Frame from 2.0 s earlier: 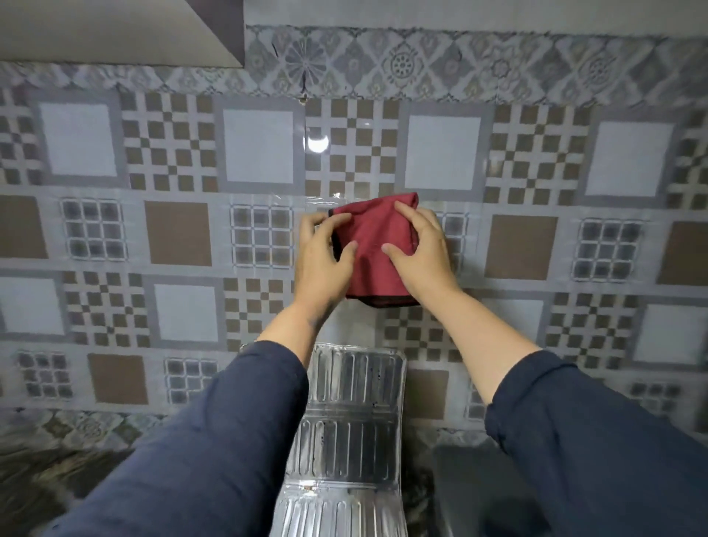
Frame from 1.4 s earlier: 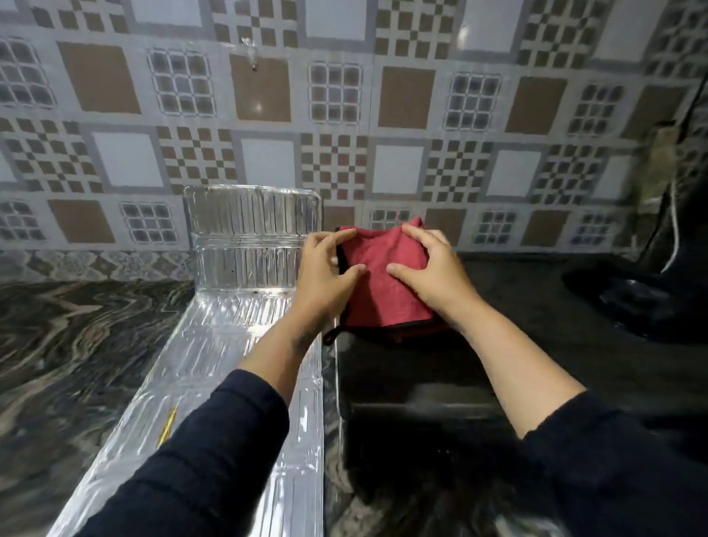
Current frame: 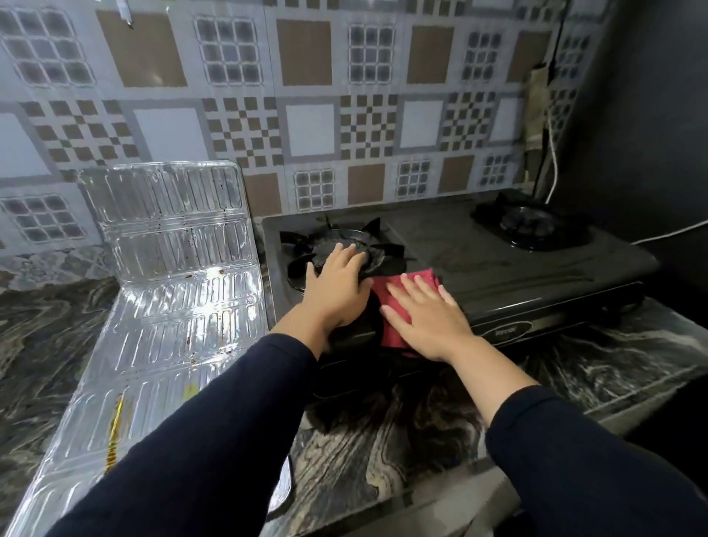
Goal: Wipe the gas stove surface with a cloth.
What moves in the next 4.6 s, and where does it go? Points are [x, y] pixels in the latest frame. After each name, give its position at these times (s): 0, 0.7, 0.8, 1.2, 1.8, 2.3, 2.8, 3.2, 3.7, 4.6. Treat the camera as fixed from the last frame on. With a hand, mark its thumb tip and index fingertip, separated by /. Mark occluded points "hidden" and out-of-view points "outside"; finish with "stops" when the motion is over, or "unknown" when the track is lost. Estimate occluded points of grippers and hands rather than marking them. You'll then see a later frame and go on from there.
red cloth with black trim: [407, 307] [429, 266] [425, 260] [412, 240] [379, 220] [341, 217] [279, 225] [364, 216] [407, 236] [539, 271]
left hand: [370, 278]/[363, 250] [377, 249]/[352, 233] [380, 245]/[352, 230] [352, 227]/[313, 213] [352, 228]/[310, 215] [330, 229]/[289, 212] [326, 227]/[287, 213] [322, 230]/[285, 218] [328, 230]/[289, 219] [472, 286]/[446, 258]
right hand: [384, 307]/[387, 281] [415, 259]/[410, 251] [412, 254]/[403, 239] [396, 235]/[387, 221] [366, 216]/[358, 204] [328, 223]/[318, 208] [278, 231]/[266, 215] [356, 212]/[352, 207] [400, 236]/[396, 222] [523, 266]/[533, 251]

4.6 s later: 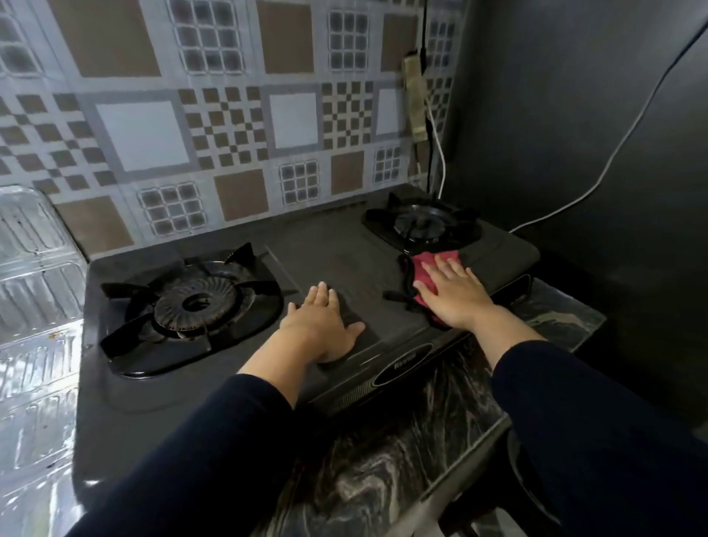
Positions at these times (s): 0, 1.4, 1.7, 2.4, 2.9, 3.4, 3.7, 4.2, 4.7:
red cloth with black trim: [434, 282] [373, 269] [332, 246] [334, 210] [362, 201] [396, 192] [350, 207] [376, 256] [440, 279]
left hand: [361, 320]/[332, 285] [335, 263]/[327, 266] [299, 236]/[299, 243] [294, 216]/[293, 220] [302, 211]/[304, 214] [316, 203]/[319, 207] [307, 208]/[302, 212] [346, 237]/[342, 239] [390, 252]/[383, 249]
right hand: [416, 282]/[426, 260] [353, 282]/[342, 258] [311, 255]/[304, 238] [314, 214]/[323, 200] [333, 197]/[357, 189] [361, 187]/[387, 178] [320, 204]/[342, 193] [355, 262]/[365, 235] [429, 282]/[423, 262]

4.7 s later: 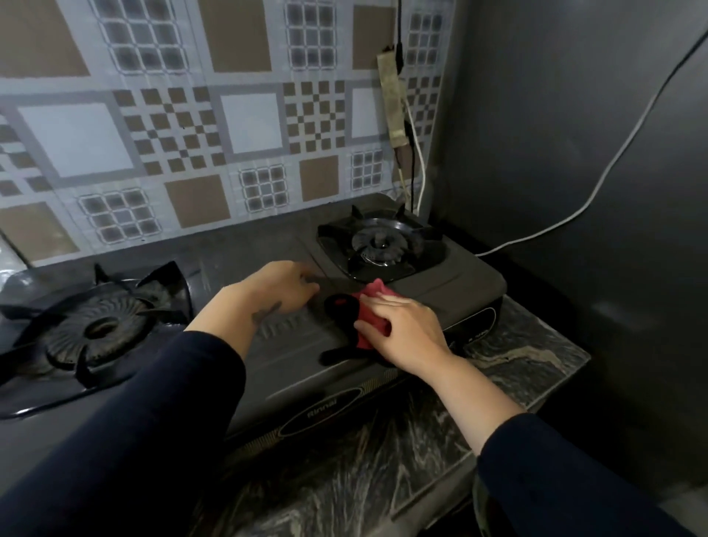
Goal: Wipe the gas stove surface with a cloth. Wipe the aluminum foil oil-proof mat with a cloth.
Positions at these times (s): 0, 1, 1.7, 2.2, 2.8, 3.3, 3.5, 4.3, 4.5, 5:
red cloth with black trim: [371, 316] outside outside outside outside outside outside outside outside outside
ribbed aluminum foil mat: [9, 266] [9, 266] [9, 266] [9, 266] [9, 266] [9, 266] [9, 266] [9, 266] outside outside
left hand: [316, 281]/[317, 274] outside outside outside outside outside outside outside outside outside
right hand: [354, 319]/[356, 293] outside outside outside outside outside outside outside outside outside

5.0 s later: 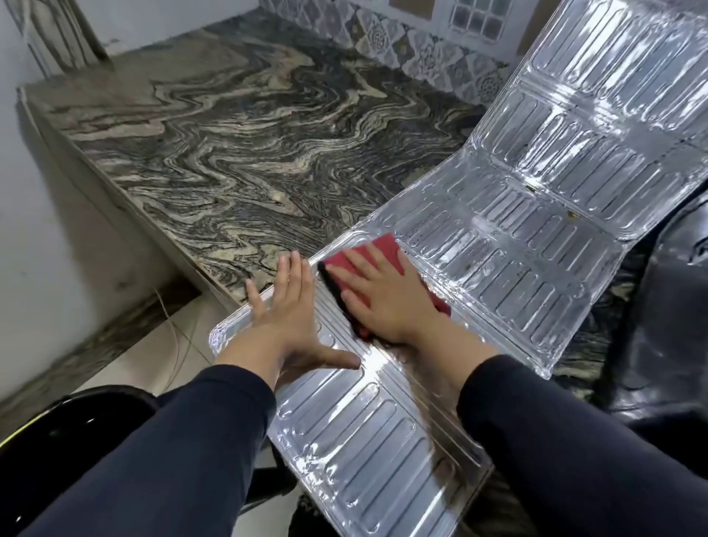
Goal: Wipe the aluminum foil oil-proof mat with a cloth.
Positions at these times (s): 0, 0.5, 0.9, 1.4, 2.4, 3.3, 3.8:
red cloth with black trim: [376, 283] [410, 239] [472, 290] [368, 315] [426, 286] [432, 172] [466, 232]
ribbed aluminum foil mat: [498, 241] [498, 246] [497, 243] [348, 292] [370, 273] stops
left hand: [367, 367]/[304, 256] [369, 359]/[307, 254] [372, 326]/[307, 248] [306, 266]/[283, 233] [308, 252]/[283, 221] [323, 218]/[299, 189] [313, 222]/[296, 193]
right hand: [345, 287]/[331, 259] [375, 230]/[378, 207] [434, 277]/[438, 247] [329, 322]/[319, 286] [387, 280]/[386, 248] [403, 163]/[410, 147] [435, 224]/[437, 200]

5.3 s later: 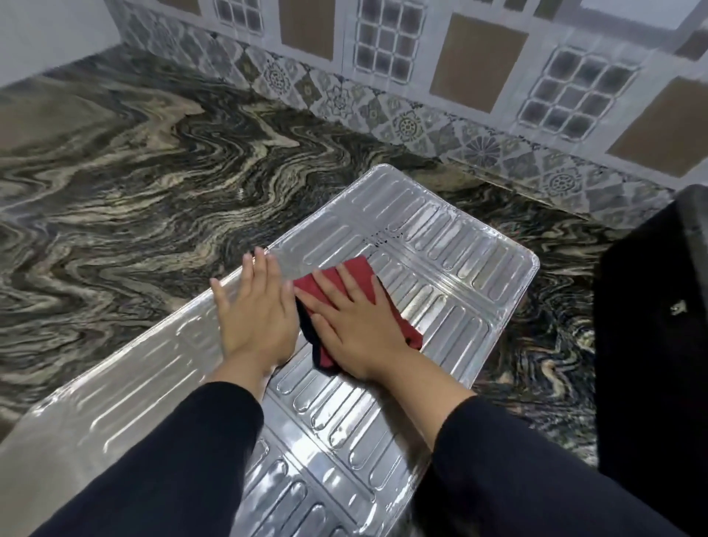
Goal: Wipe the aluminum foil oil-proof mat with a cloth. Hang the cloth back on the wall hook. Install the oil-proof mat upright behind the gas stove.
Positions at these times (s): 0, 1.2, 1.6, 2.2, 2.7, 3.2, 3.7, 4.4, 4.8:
red cloth with black trim: [352, 310] [462, 282] [467, 299] [518, 180] outside outside outside hidden hidden
ribbed aluminum foil mat: [315, 382] [348, 349] [348, 349] [348, 349] [348, 349] [348, 349] [348, 349] [269, 441] [225, 487]
left hand: [284, 281]/[267, 249] [314, 286]/[267, 247] [462, 262]/[466, 243] [514, 122]/[549, 134] outside outside outside [118, 363]/[127, 337] [86, 417]/[60, 394]
right hand: [312, 312]/[295, 283] [459, 268]/[456, 250] [492, 261]/[472, 242] [585, 145]/[572, 128] outside outside outside [210, 341]/[194, 332] [122, 378]/[108, 372]

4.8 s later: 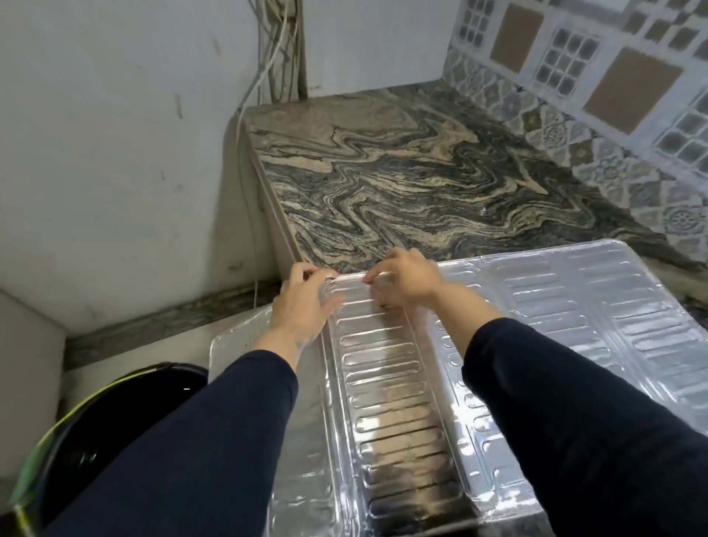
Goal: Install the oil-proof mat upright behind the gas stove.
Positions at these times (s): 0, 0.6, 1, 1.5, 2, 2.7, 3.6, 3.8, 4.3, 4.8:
ribbed aluminum foil mat: [396, 393] [398, 379] [416, 290] [446, 232] [529, 82] hidden outside outside outside hidden
left hand: [344, 296]/[335, 276] [349, 270]/[345, 243] [385, 149]/[386, 98] [367, 38]/[399, 26] outside unknown
right hand: [370, 287]/[361, 280] [380, 274]/[372, 252] [441, 151]/[429, 120] [623, 75]/[597, 52] outside unknown

